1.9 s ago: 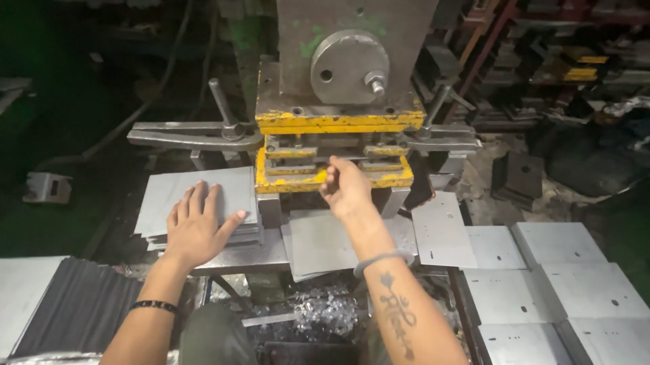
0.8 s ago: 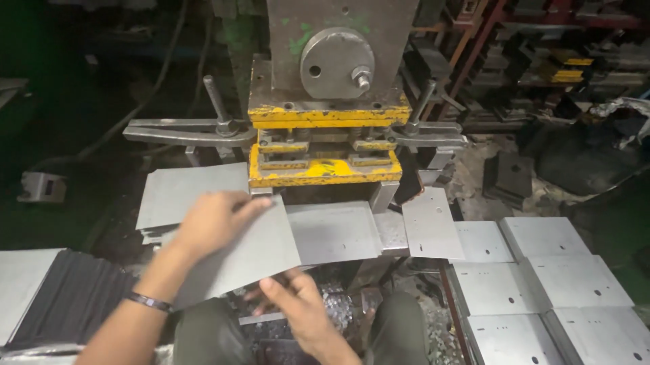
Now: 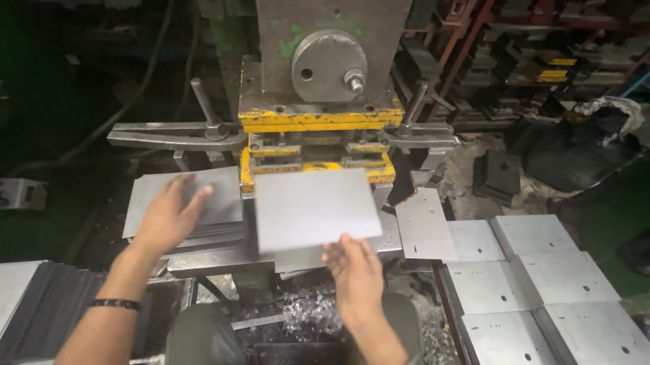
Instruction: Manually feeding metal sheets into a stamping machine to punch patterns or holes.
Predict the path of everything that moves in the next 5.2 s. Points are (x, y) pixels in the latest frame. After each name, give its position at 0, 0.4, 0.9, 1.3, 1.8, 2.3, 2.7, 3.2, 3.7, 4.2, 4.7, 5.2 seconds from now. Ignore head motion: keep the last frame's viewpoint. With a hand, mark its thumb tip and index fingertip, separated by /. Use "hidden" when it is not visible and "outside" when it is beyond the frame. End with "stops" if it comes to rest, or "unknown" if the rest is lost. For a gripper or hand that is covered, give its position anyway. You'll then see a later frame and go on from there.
grey metal sheet: (316, 209) (319, 161) (316, 159) (320, 160) (317, 157) (317, 156) (318, 156) (314, 156) (313, 161) (316, 234) (296, 240) (296, 240)
grey metal sheet: (187, 201) (187, 201) (187, 201) (187, 201) (187, 201) (187, 201) (187, 201) (187, 201) (187, 201) (187, 201) (196, 218) (316, 212)
left hand: (211, 196)/(195, 183) (219, 214)/(191, 183) (219, 215)/(190, 185) (220, 215)/(190, 185) (220, 214)/(190, 184) (220, 215)/(189, 185) (219, 215)/(189, 184) (218, 215)/(187, 185) (219, 215)/(189, 185) (219, 217)/(188, 185) (204, 200)/(188, 197) (223, 200)/(212, 187)
right hand: (343, 238)/(339, 238) (324, 177)/(321, 176) (321, 164)/(312, 164) (326, 163)/(326, 164) (319, 157)/(318, 160) (317, 157)/(315, 162) (316, 158)/(313, 164) (318, 162)/(315, 163) (319, 164)/(317, 167) (335, 262)/(333, 271) (313, 267)/(305, 275) (321, 227)/(316, 221)

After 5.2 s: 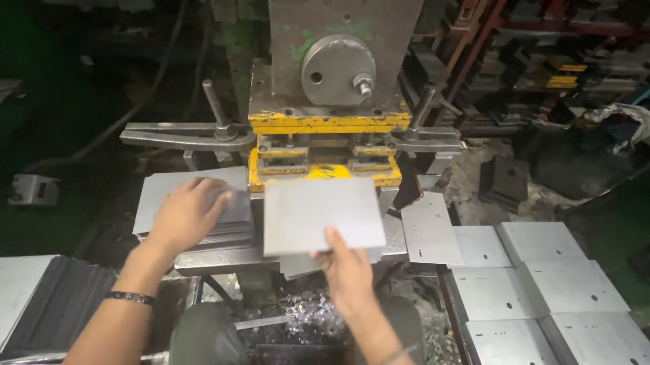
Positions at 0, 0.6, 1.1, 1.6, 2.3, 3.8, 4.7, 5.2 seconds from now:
grey metal sheet: (323, 215) (326, 162) (324, 160) (324, 160) (322, 158) (321, 248) stops
grey metal sheet: (193, 200) (193, 200) (193, 200) (193, 200) (193, 200) (241, 249) (324, 180) (324, 162)
left hand: (231, 201)/(221, 188) (228, 214)/(211, 185) (228, 215)/(211, 186) (228, 213)/(211, 185) (227, 215)/(210, 187) (259, 213)/(235, 204) (226, 218)/(204, 186) (227, 217)/(205, 186)
right hand: (328, 229)/(323, 224) (328, 164)/(320, 166) (320, 164)/(317, 162) (322, 162)/(316, 163) (328, 166)/(325, 165) (292, 279)/(282, 275) (346, 180)/(344, 181) (325, 167)/(316, 166)

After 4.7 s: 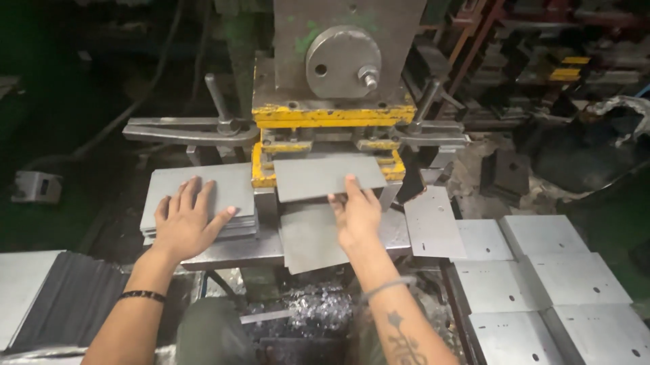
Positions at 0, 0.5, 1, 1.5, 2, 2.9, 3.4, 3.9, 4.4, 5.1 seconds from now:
grey metal sheet: (328, 175) (328, 158) (327, 161) (328, 158) (329, 158) (334, 198) (328, 242) (326, 240) (343, 247) (343, 247)
grey metal sheet: (199, 197) (199, 197) (199, 197) (199, 197) (199, 197) (199, 197) (199, 197) (192, 203) (207, 207) (195, 204)
left hand: (230, 214)/(207, 182) (231, 212)/(208, 182) (228, 215)/(206, 184) (228, 211)/(203, 181) (229, 210)/(204, 178) (230, 209)/(204, 179) (228, 210)/(203, 179) (219, 236)/(201, 194) (214, 175)/(174, 171) (198, 235)/(197, 208)
right hand: (349, 176)/(348, 177) (329, 163)/(319, 162) (327, 159)/(324, 161) (330, 152)/(323, 159) (330, 160)/(324, 159) (341, 231)/(339, 236) (320, 235)/(329, 230) (298, 248)/(309, 217) (272, 238)/(272, 221) (309, 247)/(299, 250)

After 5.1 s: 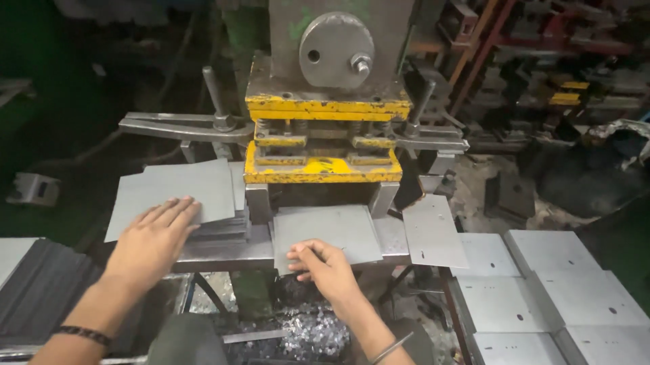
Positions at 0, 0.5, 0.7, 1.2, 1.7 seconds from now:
grey metal sheet: (188, 194) (244, 221) (289, 215) (324, 166) (328, 153)
grey metal sheet: (152, 207) (171, 192) stops
left hand: (189, 228)/(191, 201) (243, 162)/(228, 182) (232, 160)/(220, 174) (227, 204)/(202, 177) (226, 204)/(201, 177)
right hand: (303, 248)/(293, 252) (273, 240)/(261, 241) (305, 224)/(297, 227) (342, 169)/(340, 171) (326, 161)/(317, 159)

